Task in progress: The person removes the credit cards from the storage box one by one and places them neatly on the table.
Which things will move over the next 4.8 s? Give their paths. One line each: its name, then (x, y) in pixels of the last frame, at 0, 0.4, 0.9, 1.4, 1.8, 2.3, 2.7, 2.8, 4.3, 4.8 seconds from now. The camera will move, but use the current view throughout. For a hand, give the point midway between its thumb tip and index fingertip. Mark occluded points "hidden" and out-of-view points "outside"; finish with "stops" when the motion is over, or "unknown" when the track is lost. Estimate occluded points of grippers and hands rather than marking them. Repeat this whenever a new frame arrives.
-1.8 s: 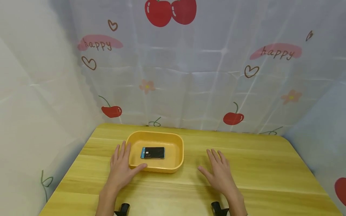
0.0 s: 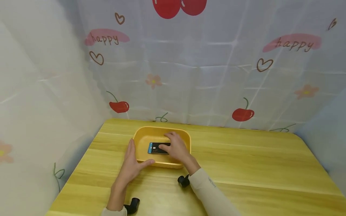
black VIP credit card: (159, 148) (160, 147) (160, 148) (160, 148) (160, 146) (159, 144) (162, 141) (163, 141) (194, 144) (206, 143)
right hand: (163, 141) (162, 144) (163, 148) (163, 149) (163, 147) (162, 144) (165, 142) (166, 142) (196, 146) (208, 145)

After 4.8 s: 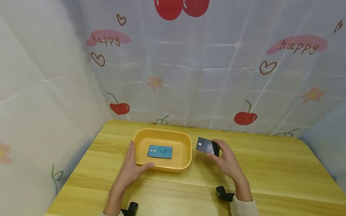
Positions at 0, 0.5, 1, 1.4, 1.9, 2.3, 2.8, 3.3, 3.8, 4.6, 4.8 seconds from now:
black VIP credit card: (208, 146) (203, 149) (206, 155) (205, 155) (205, 156) (205, 156) (201, 154) stops
right hand: (210, 148) (207, 150) (209, 154) (208, 156) (208, 156) (208, 156) (210, 151) (197, 146) (183, 147) (161, 144) (161, 146)

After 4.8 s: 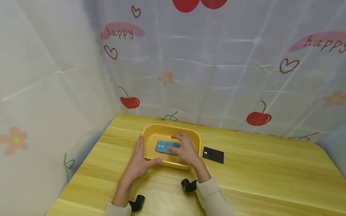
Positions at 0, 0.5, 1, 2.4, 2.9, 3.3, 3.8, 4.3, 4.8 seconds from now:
blue VIP credit card: (167, 147) (167, 147) (166, 147) (169, 146) (169, 146) (169, 145) (168, 143) (168, 142) (176, 146)
right hand: (170, 142) (169, 144) (170, 148) (171, 147) (171, 147) (171, 146) (170, 145) (170, 143) (178, 147)

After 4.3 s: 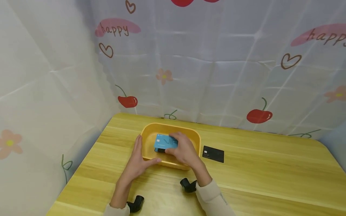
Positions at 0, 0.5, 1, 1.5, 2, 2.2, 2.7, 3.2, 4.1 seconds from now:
blue VIP credit card: (167, 142) (175, 145) (180, 145) (198, 143) (214, 145) (219, 145) (233, 152) (235, 157) (236, 158)
right hand: (169, 143) (177, 147) (183, 146) (200, 144) (216, 145) (222, 146) (235, 152) (236, 158) (238, 160)

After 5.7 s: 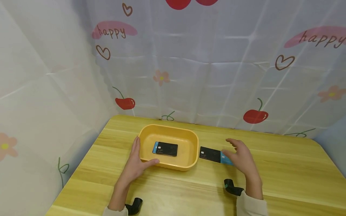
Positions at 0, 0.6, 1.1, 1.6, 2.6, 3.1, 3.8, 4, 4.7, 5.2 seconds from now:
right hand: (225, 145) (200, 139) (182, 143) (176, 145) (168, 142) (168, 145) (169, 149) (169, 149) (168, 146) (166, 146)

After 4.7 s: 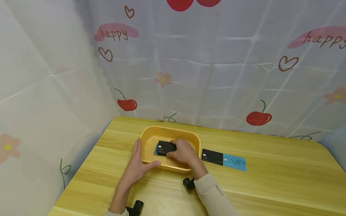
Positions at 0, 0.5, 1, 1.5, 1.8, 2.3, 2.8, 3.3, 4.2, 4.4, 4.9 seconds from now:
black VIP credit card: (167, 148) (165, 146) (165, 144) (170, 146) (179, 146) (188, 148) (205, 150) (220, 150) (256, 163) (258, 165) (259, 167)
right hand: (170, 148) (168, 148) (167, 145) (172, 146) (181, 147) (190, 149) (205, 150) (222, 150) (256, 164) (259, 166) (261, 167)

